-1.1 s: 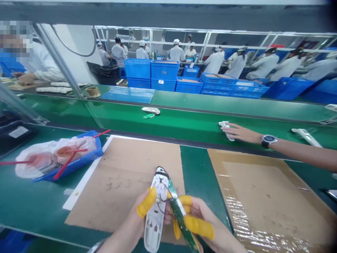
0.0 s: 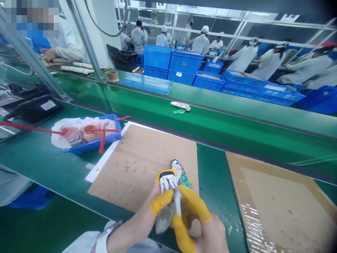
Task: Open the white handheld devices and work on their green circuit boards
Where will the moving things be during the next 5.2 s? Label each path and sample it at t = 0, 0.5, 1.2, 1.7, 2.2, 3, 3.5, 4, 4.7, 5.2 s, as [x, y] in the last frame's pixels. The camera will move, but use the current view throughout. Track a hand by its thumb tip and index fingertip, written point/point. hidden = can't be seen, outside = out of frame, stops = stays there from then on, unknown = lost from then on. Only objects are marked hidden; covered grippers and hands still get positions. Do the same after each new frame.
white handheld device with green circuit board: [167, 200] [168, 202] [169, 213] [171, 206] [169, 205] [156, 189] [147, 174] [139, 158] [107, 218] [120, 215]
white handheld device with green circuit board: [181, 106] [181, 106] [181, 106] [181, 106] [181, 106] [181, 106] [220, 112] [173, 119] [144, 154] [144, 154]
left hand: [172, 189]/[179, 180] [164, 200]/[174, 188] [161, 173]/[178, 173] [176, 173]/[181, 181] [177, 171]/[177, 184] [156, 175]/[158, 180] [148, 140]/[151, 142] [145, 160]/[147, 169] [147, 169]/[151, 177] [154, 178]/[155, 178]
right hand: [179, 218]/[178, 196] [178, 236]/[178, 207] [180, 204]/[174, 187] [179, 197]/[181, 176] unknown

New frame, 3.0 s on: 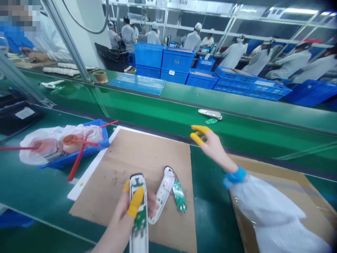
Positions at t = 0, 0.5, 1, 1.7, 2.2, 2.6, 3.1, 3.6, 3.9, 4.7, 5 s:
white handheld device with green circuit board: [138, 214] [118, 189] [100, 167] hidden hidden hidden [187, 125] [192, 152] stops
white handheld device with green circuit board: [164, 193] [164, 193] [164, 193] [164, 193] [164, 193] [164, 193] [162, 191] [153, 197] [148, 215] [143, 231] [137, 225]
white handheld device with green circuit board: [210, 114] [214, 113] [164, 124] [134, 164] stops
left hand: [142, 192]/[147, 194] [137, 148]/[142, 148] [130, 175]/[134, 183] [129, 189]/[133, 199] [131, 208]/[138, 201] [149, 201]/[156, 193] [165, 183]/[163, 190] [159, 184]/[159, 197] [149, 203]/[157, 218] [155, 215]/[154, 212] [139, 207]/[150, 208]
right hand: [193, 135]/[193, 130] [211, 109]/[213, 109] [166, 125]/[161, 120] outside [133, 235]/[132, 209] [137, 232]/[136, 224] [187, 120]/[189, 120] [181, 165]/[174, 173] [174, 223]/[165, 225] [159, 245]/[162, 221] [154, 244]/[158, 219]

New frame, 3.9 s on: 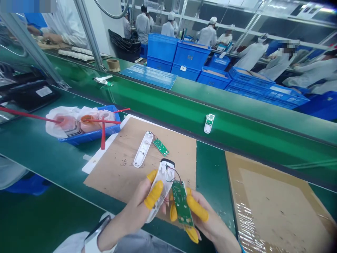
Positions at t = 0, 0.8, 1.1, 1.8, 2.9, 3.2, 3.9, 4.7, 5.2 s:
white handheld device with green circuit board: [161, 190] [161, 198] [158, 192] [164, 206] [157, 211] [160, 225] [167, 217] [160, 210] [162, 211]
left hand: [162, 180]/[166, 194] [167, 190]/[163, 190] [153, 181]/[160, 186] [167, 237]/[173, 202] [147, 188]/[162, 181] [150, 185]/[169, 188] [165, 177]/[174, 192] [165, 178]/[165, 185] [165, 175]/[170, 185]
right hand: [182, 201]/[170, 203] [167, 217]/[171, 198] [162, 215]/[170, 193] [167, 225]/[166, 200] [162, 222]/[161, 193] [163, 218]/[163, 198] [172, 221]/[179, 190] [172, 223]/[163, 225] [171, 230]/[167, 224]

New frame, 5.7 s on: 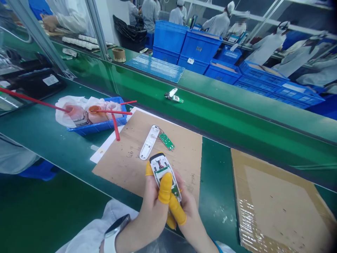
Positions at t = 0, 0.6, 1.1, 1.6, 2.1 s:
white handheld device with green circuit board: [166, 183] [170, 173] [191, 151] [215, 114] [218, 122]
white handheld device with green circuit board: [150, 142] [150, 142] [150, 142] [150, 143] [139, 143]
white handheld device with green circuit board: [172, 94] [172, 94] [172, 94] [172, 94] [198, 74]
right hand: [167, 198]/[164, 172] [171, 182]/[169, 163] [187, 147]/[185, 150] [211, 108]/[214, 105] [200, 94]/[201, 90]

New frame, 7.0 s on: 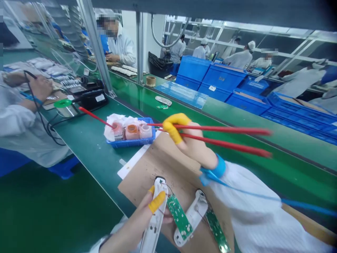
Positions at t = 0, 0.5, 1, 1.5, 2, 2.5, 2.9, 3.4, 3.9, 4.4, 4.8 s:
white handheld device with green circuit board: [155, 216] [122, 214] [160, 222] [195, 223] [194, 226] [195, 219] [192, 223] [202, 238] [197, 213] [219, 215] [276, 174]
pair of thin red brushes: [211, 135] [147, 139] [152, 135] stops
left hand: [166, 195]/[164, 194] [148, 190]/[148, 190] [163, 188]/[171, 187] [180, 192]/[178, 182] outside/[213, 223] [183, 220]/[195, 200] [182, 202]/[188, 185] [184, 193]/[202, 196] [203, 203]/[209, 203] [218, 217]/[227, 210] [196, 213]/[192, 199]
right hand: [166, 126]/[164, 129] [138, 135]/[135, 135] [184, 212]/[174, 219] [189, 235]/[194, 220] [200, 251]/[198, 214] [199, 252]/[206, 215] [198, 245]/[192, 206] [201, 227]/[195, 206] [201, 228]/[196, 210] [207, 233]/[195, 218] [246, 161]/[247, 165]

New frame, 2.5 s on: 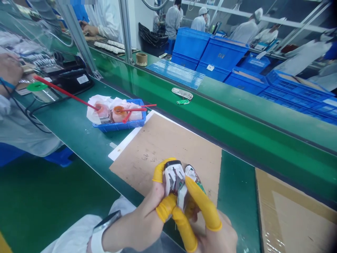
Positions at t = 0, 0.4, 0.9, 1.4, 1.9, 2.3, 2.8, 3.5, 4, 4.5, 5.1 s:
white handheld device with green circuit board: [174, 187] [170, 191] [179, 202] [179, 183] [199, 182] [260, 142] [271, 134] stops
white handheld device with green circuit board: [192, 176] [192, 176] [192, 176] [192, 176] [192, 176] [182, 188] [188, 178] [184, 186] [177, 187] [176, 204] [182, 187]
white handheld device with green circuit board: [182, 93] [182, 93] [182, 93] [182, 93] [182, 93] [182, 93] [182, 93] [220, 115] [182, 151] stops
left hand: [166, 191]/[180, 173] [165, 175]/[174, 160] [168, 167]/[188, 169] [184, 174]/[192, 174] [200, 185]/[210, 179] [184, 185]/[181, 174] [179, 179]/[182, 177] [198, 172]/[191, 187] [185, 174]/[186, 188] [195, 182]/[188, 183] [186, 170]/[184, 163]
right hand: [180, 215]/[188, 184] [179, 209]/[176, 178] [182, 194]/[179, 177] [183, 196]/[180, 181] [189, 199]/[180, 188] [235, 137]/[236, 141] [236, 120]/[242, 115] [214, 117]/[215, 117] [198, 169]/[186, 175] [204, 205]/[190, 197] [187, 210]/[194, 187]

